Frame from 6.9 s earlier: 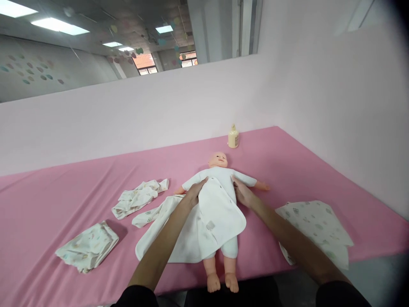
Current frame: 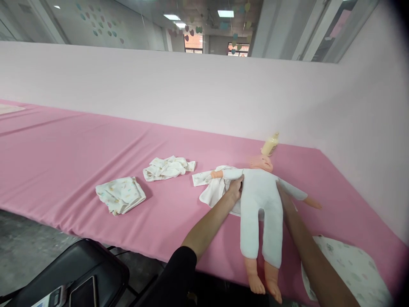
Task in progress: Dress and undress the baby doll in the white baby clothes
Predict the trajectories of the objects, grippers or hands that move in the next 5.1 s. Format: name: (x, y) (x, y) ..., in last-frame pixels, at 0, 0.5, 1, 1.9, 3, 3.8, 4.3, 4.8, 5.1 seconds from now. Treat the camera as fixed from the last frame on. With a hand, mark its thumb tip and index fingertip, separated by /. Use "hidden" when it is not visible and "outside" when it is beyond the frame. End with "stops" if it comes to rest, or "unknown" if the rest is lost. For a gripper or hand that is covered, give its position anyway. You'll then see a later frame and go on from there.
white patterned baby shirt: (222, 193) (222, 193) (228, 196) (231, 187) (230, 190) (237, 188) (237, 178) (284, 200) (288, 201)
left hand: (246, 175)/(246, 176) (237, 179)/(235, 178) (218, 191)/(216, 189) (218, 165)/(215, 165) (237, 171)/(231, 168) (247, 166)/(246, 163) (295, 192)/(301, 188) (285, 192)/(291, 186) (284, 187)/(292, 183)

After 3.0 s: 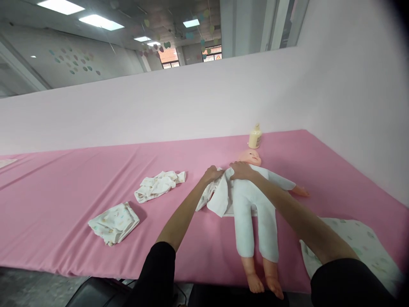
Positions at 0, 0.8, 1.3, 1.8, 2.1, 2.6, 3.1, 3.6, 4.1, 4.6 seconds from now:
white patterned baby shirt: (220, 193) (226, 190) (225, 180) (274, 190) (279, 190) (278, 194) (281, 188) (284, 187) (287, 191) (289, 190)
left hand: (224, 172)/(219, 171) (233, 165)/(232, 162) (283, 180)/(289, 174) (275, 182)/(281, 174) (272, 177)/(280, 171) (272, 178)/(276, 173) (270, 176)/(275, 172) (272, 177)/(276, 170) (298, 182)/(294, 172) (289, 182)/(281, 177)
right hand: (231, 179)/(231, 169) (236, 176)/(236, 170) (284, 194)/(282, 198) (283, 190)/(286, 193) (315, 182)/(317, 187) (299, 184)/(300, 180) (283, 162)/(284, 160) (294, 163)/(297, 168) (298, 168)/(304, 171) (310, 173)/(314, 176)

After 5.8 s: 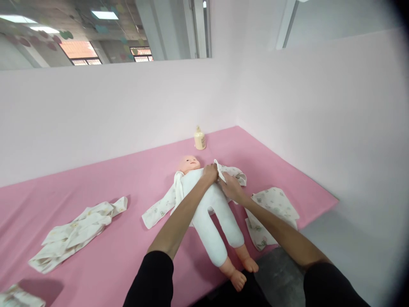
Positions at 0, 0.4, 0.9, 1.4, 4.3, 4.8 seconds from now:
white patterned baby shirt: (227, 175) (221, 182) (214, 185) (208, 190) stops
right hand: (221, 179)/(221, 182) (228, 186)/(229, 191) (214, 182)/(213, 185) (214, 191)/(210, 187) (205, 179)/(207, 178) (204, 174)/(204, 177)

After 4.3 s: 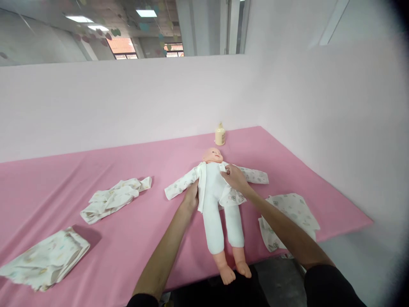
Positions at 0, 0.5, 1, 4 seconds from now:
left hand: (202, 176)/(206, 179) (205, 166)/(198, 165) (206, 164)/(207, 164) (212, 162)/(211, 162)
right hand: (223, 172)/(224, 171) (221, 167)/(221, 170) (222, 161)/(221, 166) (215, 160)/(215, 164)

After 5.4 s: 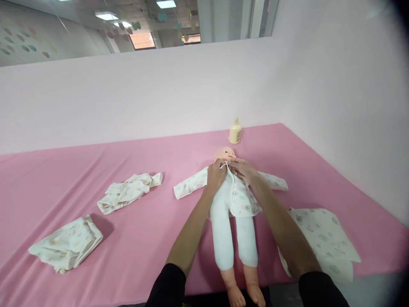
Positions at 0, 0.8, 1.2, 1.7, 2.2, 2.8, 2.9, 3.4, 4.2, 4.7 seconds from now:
left hand: (223, 165)/(227, 166) (223, 165)/(226, 168) (225, 165)/(228, 167) (223, 165)/(226, 165) (222, 164)/(224, 165) (218, 172)/(214, 176) (217, 172)/(213, 177) (222, 170)/(226, 172) (225, 169)/(229, 168) (227, 169)/(230, 171)
right hand: (226, 163)/(231, 167) (225, 162)/(228, 166) (225, 162)/(228, 166) (225, 163)/(225, 167) (226, 166)/(223, 168) (224, 175)/(226, 169) (228, 175)/(227, 171) (235, 170)/(242, 172) (234, 169)/(239, 171) (231, 166)/(232, 170)

